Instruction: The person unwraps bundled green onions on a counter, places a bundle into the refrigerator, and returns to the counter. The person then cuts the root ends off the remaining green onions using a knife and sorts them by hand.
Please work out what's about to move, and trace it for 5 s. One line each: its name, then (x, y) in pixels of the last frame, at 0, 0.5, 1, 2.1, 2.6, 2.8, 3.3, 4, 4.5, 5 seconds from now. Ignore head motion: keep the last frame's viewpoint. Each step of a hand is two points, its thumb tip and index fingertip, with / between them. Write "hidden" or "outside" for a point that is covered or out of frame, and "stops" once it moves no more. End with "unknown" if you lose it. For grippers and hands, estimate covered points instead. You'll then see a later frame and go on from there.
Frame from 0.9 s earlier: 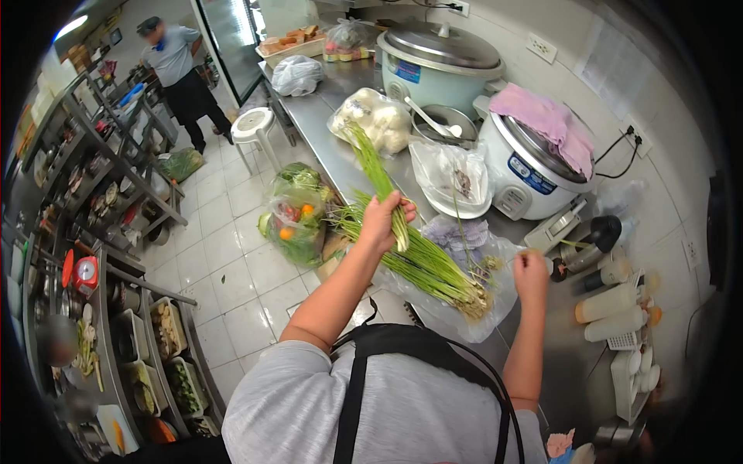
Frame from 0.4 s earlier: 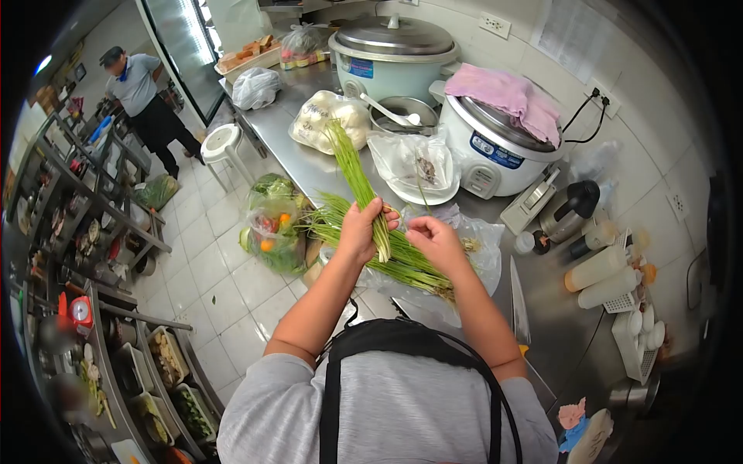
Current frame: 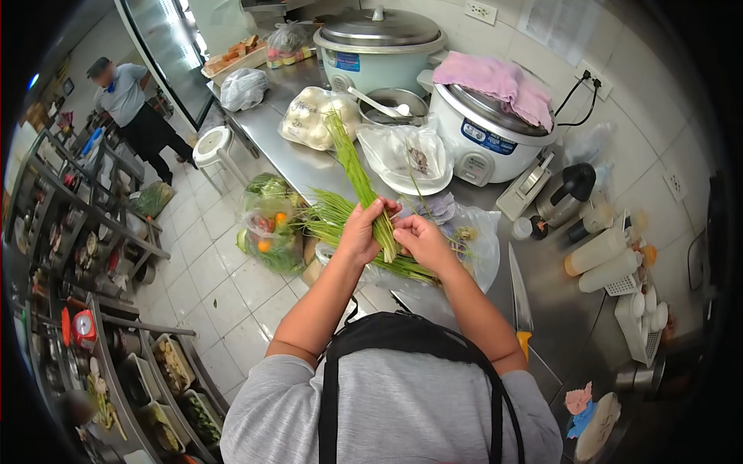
small bunch of green onions: (362, 186) (371, 183) (352, 181) (382, 194) (377, 186) (383, 188) (387, 185) (386, 188) (388, 191) (370, 186)
thin green onion leaf: hidden hidden hidden hidden hidden hidden hidden (403, 211) (409, 213) (444, 205)
left hand: (380, 201)/(383, 201) (392, 205)/(394, 204) (373, 188)/(375, 191) (400, 210)/(403, 197) (407, 211)/(400, 197) (407, 211)/(404, 197) (404, 211)/(407, 200) (410, 216)/(410, 209) (410, 215)/(411, 209) (396, 198)/(394, 197)
right hand: (395, 234)/(395, 234) (405, 226)/(407, 228) (446, 230)/(447, 230) (416, 231)/(416, 228) (418, 234)/(420, 226) (412, 229)/(413, 217) (413, 218)/(416, 213) (414, 217)/(416, 214) (422, 211)/(420, 212) (464, 198)/(461, 198)

